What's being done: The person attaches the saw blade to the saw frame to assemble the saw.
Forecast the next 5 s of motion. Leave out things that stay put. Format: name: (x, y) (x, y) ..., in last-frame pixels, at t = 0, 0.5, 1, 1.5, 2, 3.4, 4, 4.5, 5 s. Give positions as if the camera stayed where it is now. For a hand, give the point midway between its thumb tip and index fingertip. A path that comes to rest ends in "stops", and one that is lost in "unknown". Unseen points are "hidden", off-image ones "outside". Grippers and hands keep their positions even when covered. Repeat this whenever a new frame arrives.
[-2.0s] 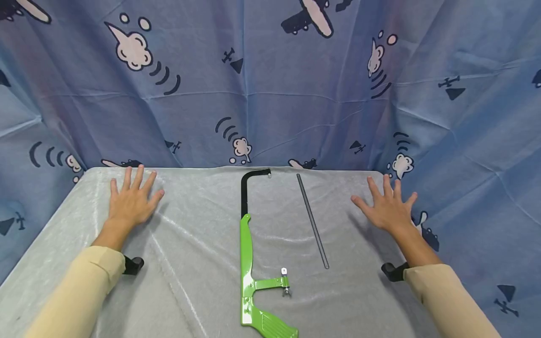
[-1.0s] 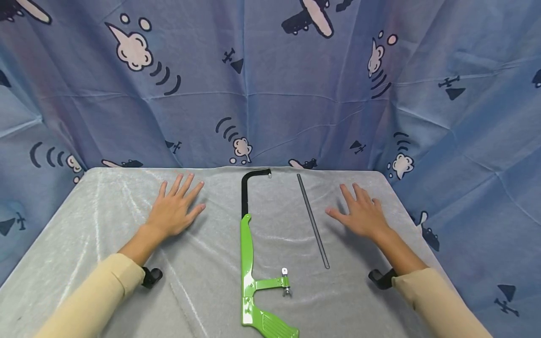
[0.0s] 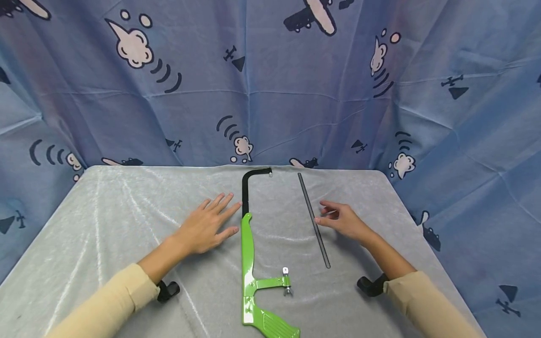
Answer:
green and black hacksaw frame: (248, 251) (248, 251) (248, 251) (248, 251) (248, 251) (244, 241) stops
left hand: (249, 215) (263, 228) (276, 246) (284, 267) (285, 280) (281, 283) stops

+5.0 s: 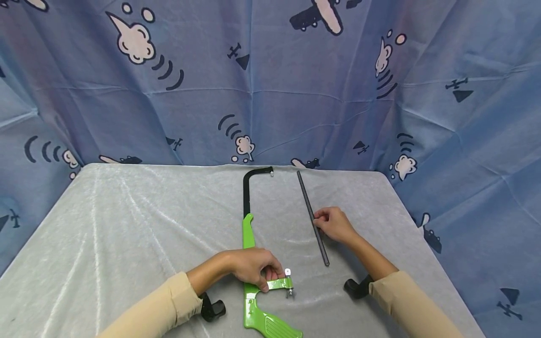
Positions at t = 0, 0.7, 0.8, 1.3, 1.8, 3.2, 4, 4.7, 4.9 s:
thin metal saw blade: (313, 219) (307, 220) (305, 220) (295, 218) (292, 219) (285, 221) (281, 222) stops
right hand: (323, 219) (318, 219) (316, 220) (306, 219) (302, 219) (295, 223) (291, 225) stops

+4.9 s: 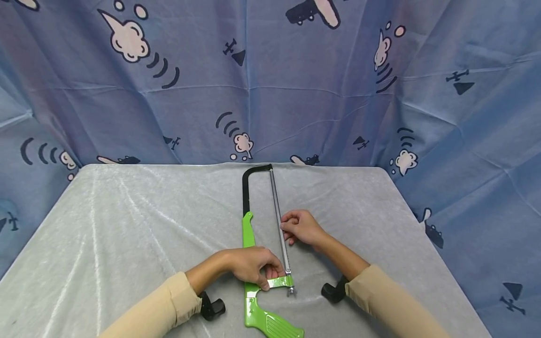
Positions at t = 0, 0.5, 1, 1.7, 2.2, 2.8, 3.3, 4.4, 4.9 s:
right hand: (290, 223) (289, 223) (292, 224) (296, 246) (297, 261) (299, 277) (301, 285) (307, 293) (304, 295)

